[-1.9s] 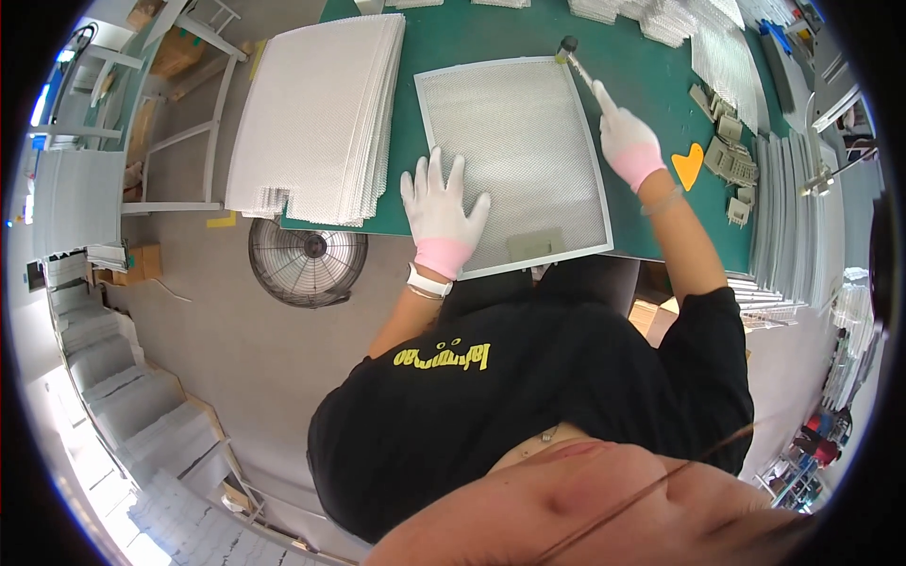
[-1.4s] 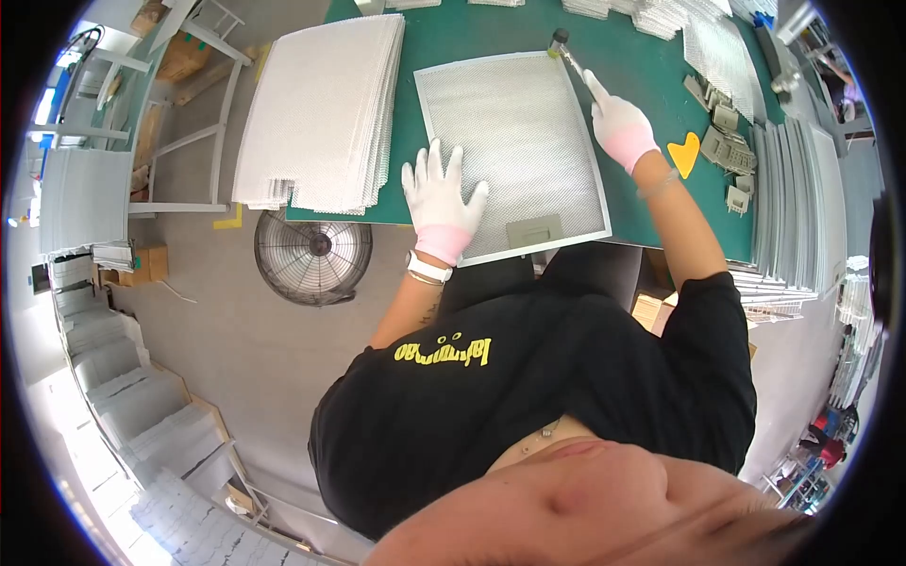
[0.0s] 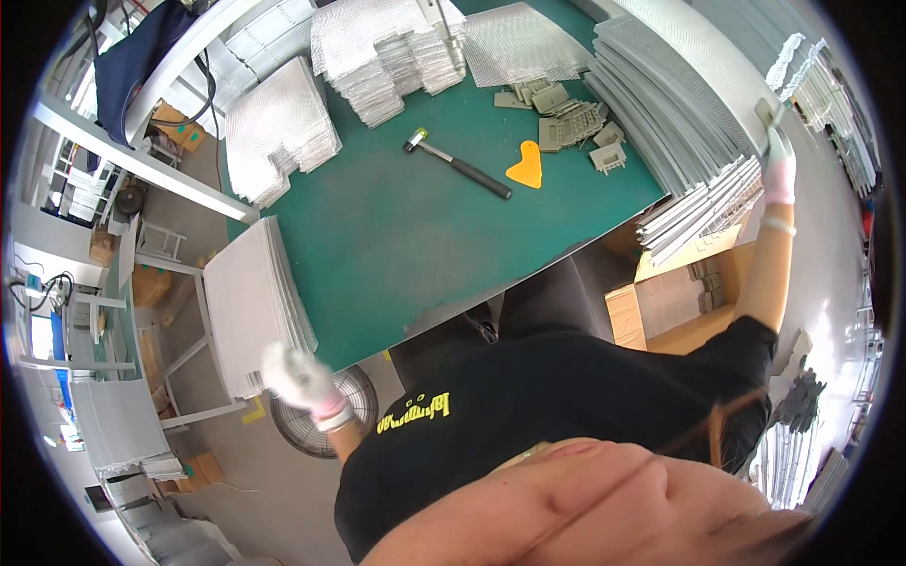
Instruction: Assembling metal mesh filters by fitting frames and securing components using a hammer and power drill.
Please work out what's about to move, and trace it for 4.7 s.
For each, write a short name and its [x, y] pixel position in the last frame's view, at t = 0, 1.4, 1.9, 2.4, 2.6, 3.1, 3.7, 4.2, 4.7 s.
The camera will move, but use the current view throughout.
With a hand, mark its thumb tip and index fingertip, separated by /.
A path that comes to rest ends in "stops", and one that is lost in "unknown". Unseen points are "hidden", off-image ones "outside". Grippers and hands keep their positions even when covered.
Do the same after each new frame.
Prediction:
hammer with black handle: [459, 166] [459, 166] [459, 166] [459, 166] [459, 166] [459, 166] [459, 108] [427, 130] [368, 208]
framed metal mesh filter: [708, 57] [700, 64] [565, 221] [555, 255] [555, 257] [451, 258] [462, 238] stops
left hand: [290, 353]/[280, 344] [285, 365]/[246, 374] [406, 224]/[370, 178] [408, 230]/[396, 206] [405, 234]/[395, 212] [337, 305]/[330, 286] [398, 337]/[386, 317] [411, 346]/[394, 327] [412, 344]/[394, 326]
right hand: [766, 128]/[761, 121] [777, 133]/[768, 118] [673, 191]/[657, 177] [665, 208]/[640, 195] [664, 206]/[640, 193] [548, 262]/[549, 231] [472, 120]/[463, 100] [465, 136]/[444, 118] [409, 213]/[380, 198]

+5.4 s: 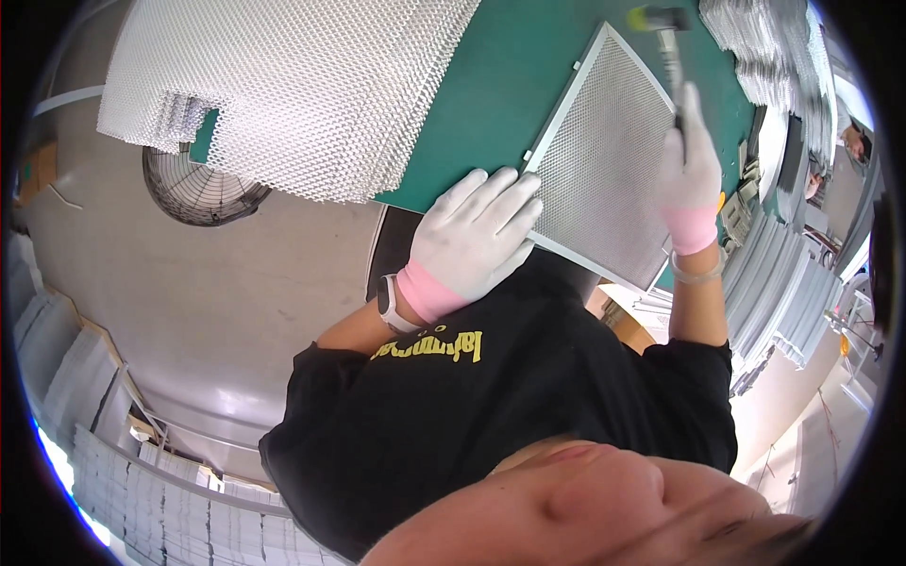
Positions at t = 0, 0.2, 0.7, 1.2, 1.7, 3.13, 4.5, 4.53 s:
hammer with black handle: [677, 85] [655, 90] [726, 100] [723, 131] [723, 131] [809, 394] [727, 247] [727, 247]
framed metal mesh filter: [609, 158] [609, 158] [609, 158] [573, 166] [586, 183] [729, 68] [694, 206] [699, 210]
left hand: [523, 240]/[531, 202] [522, 241]/[532, 202] [516, 236]/[527, 210] [468, 260]/[475, 262] [442, 282]/[435, 280] [757, 228]/[790, 211] unknown
right hand: [675, 134]/[686, 89] [669, 135]/[675, 88] [713, 128]/[727, 100] [644, 257]/[666, 238] [679, 237]/[673, 226] [766, 393]/[799, 370] [716, 208]/[716, 183] [719, 213]/[715, 186]

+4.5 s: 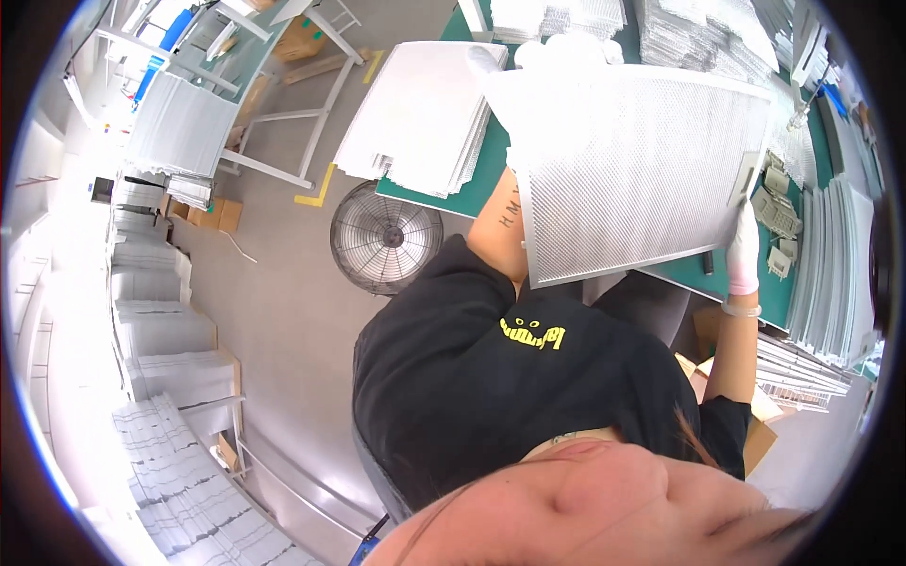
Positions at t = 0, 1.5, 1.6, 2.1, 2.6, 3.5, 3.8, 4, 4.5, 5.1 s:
framed metal mesh filter: [640, 170] [854, 272] [856, 273] [863, 253] stops
notched metal mesh sheet: [411, 116] [375, 44] [401, 19] [607, 178] [611, 162] [611, 162] [611, 162] [611, 162] hidden hidden
notched metal mesh sheet: hidden outside outside outside outside outside [618, 97] [609, 133] [612, 159] [609, 161]
left hand: [452, 91]/[519, 76] [323, 93]/[325, 89] [365, 114]/[362, 98] [602, 140]/[579, 130] [518, 14]/[498, 2] outside [502, 152]/[500, 128] [541, 210]/[525, 181] stops
right hand: [739, 203]/[732, 186] [855, 361]/[859, 360] [854, 361]/[859, 360] [635, 216]/[630, 187] [629, 199]/[622, 173] [637, 199]/[628, 174] [663, 193]/[674, 163] [656, 224]/[688, 185] [643, 237]/[666, 204] [640, 238]/[658, 210]

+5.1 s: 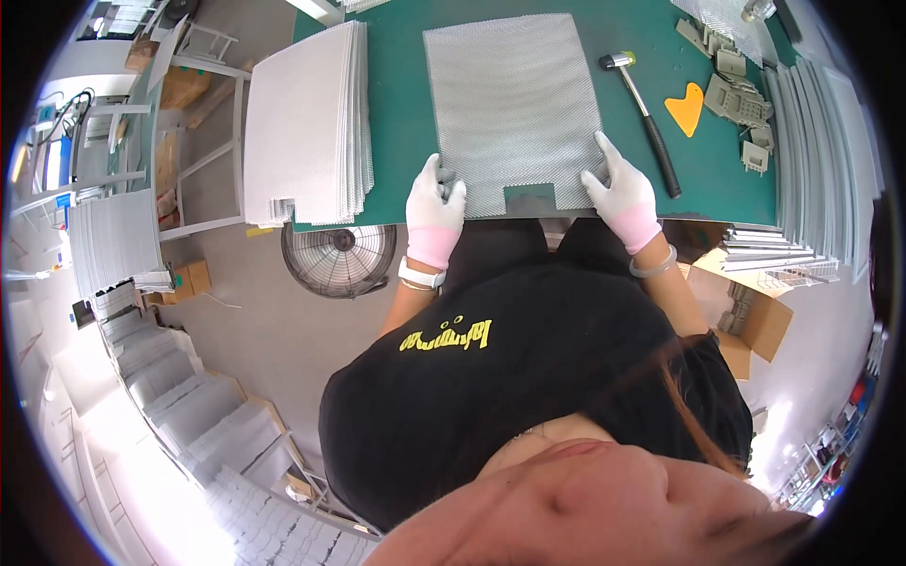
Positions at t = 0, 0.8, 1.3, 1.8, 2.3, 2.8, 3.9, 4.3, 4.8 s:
notched metal mesh sheet: [515, 116] [518, 95] [518, 95] [518, 95] [518, 95] hidden hidden hidden hidden
notched metal mesh sheet: hidden hidden outside outside [496, 50] [513, 99] stops
left hand: [460, 184]/[434, 155] [460, 179]/[459, 143] outside unknown
right hand: [587, 176]/[599, 135] [632, 61]/[635, 43] outside outside [626, 158]/[632, 102] [596, 167]/[600, 123] outside outside outside

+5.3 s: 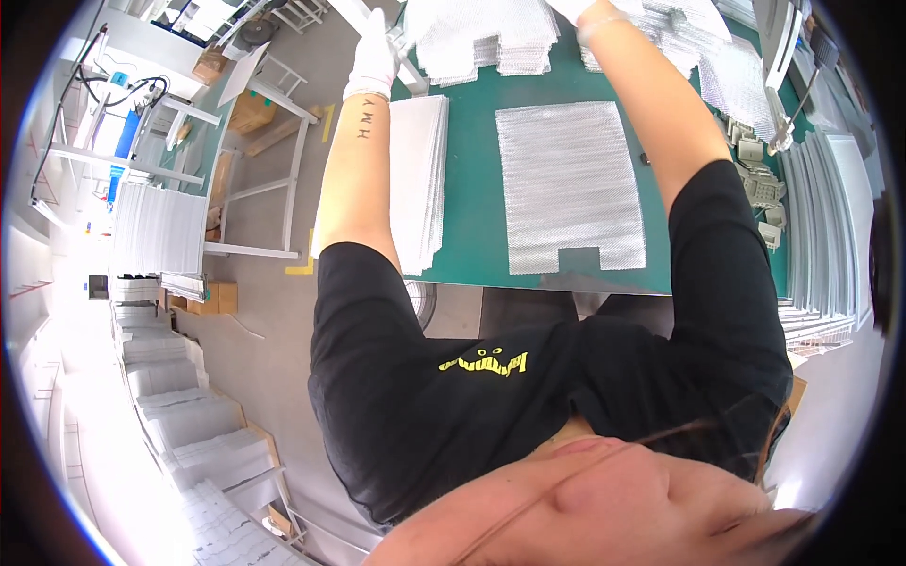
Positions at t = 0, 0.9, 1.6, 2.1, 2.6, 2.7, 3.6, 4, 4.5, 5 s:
notched metal mesh sheet: [474, 17] [570, 173] [569, 189] [580, 186] [580, 186] [580, 186] hidden hidden hidden hidden
notched metal mesh sheet: [736, 85] [736, 85] [736, 85] [752, 107] [770, 84] [773, 84] [581, 187] [573, 189] [576, 190] [574, 227]
left hand: [383, 11]/[395, 16] [528, 241]/[501, 206] [527, 242]/[499, 211] [526, 234]/[519, 201] [520, 226]/[511, 189] [551, 211]/[552, 177] [541, 240]/[511, 197] [541, 238]/[513, 200] [536, 234]/[508, 197] [558, 308]/[556, 269]
right hand: outside [638, 236]/[645, 201] [629, 236]/[635, 208] [714, 107]/[730, 96] [796, 51]/[797, 31] [790, 65]/[792, 40] [633, 233]/[658, 184] [624, 232]/[643, 194] [637, 227]/[647, 199] [750, 182]/[746, 169]

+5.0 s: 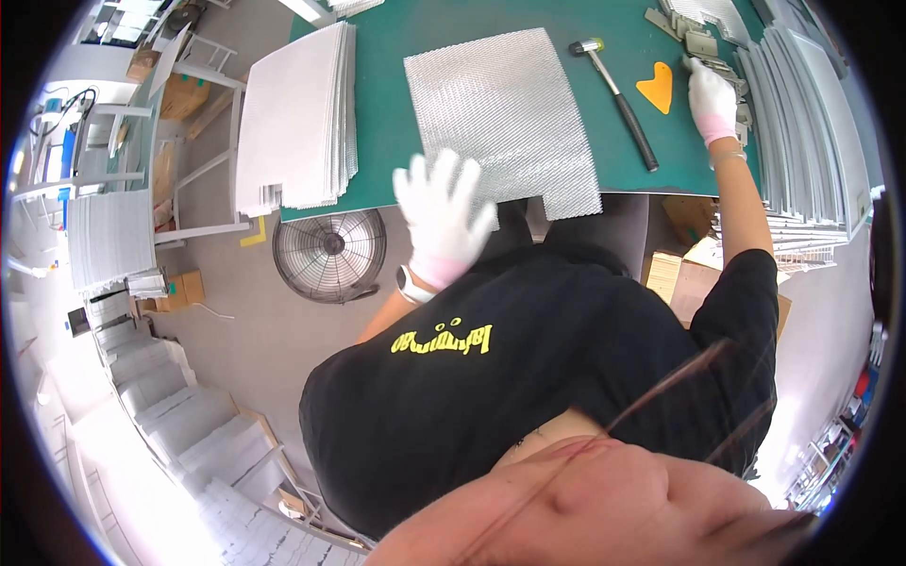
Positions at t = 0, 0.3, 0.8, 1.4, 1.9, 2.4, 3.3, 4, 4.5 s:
notched metal mesh sheet: [503, 127] [503, 127] [506, 139] [503, 138] [501, 135] [500, 137] [521, 154] [499, 109] [504, 71]
gray plastic latch: [697, 59] [591, 147] [525, 228] [520, 237] [520, 233] [522, 225] [579, 236] [554, 155] [490, 128]
aluminum frame strip: hidden hidden hidden hidden hidden hidden hidden [768, 249] [733, 259]
left hand: [493, 217]/[481, 173] [495, 232]/[507, 230] [486, 219]/[502, 217] [508, 227]/[519, 237] [502, 227]/[518, 232] [516, 268]/[524, 250] [570, 213]/[578, 175] [534, 196]/[553, 156] [556, 260]/[572, 212]
right hand: [700, 74]/[694, 61] [606, 157]/[614, 134] [533, 227]/[527, 234] [557, 210]/[546, 221] [552, 210]/[545, 222] [532, 229]/[523, 228] [583, 216]/[574, 215] [727, 253]/[721, 256] [660, 265]/[652, 249]

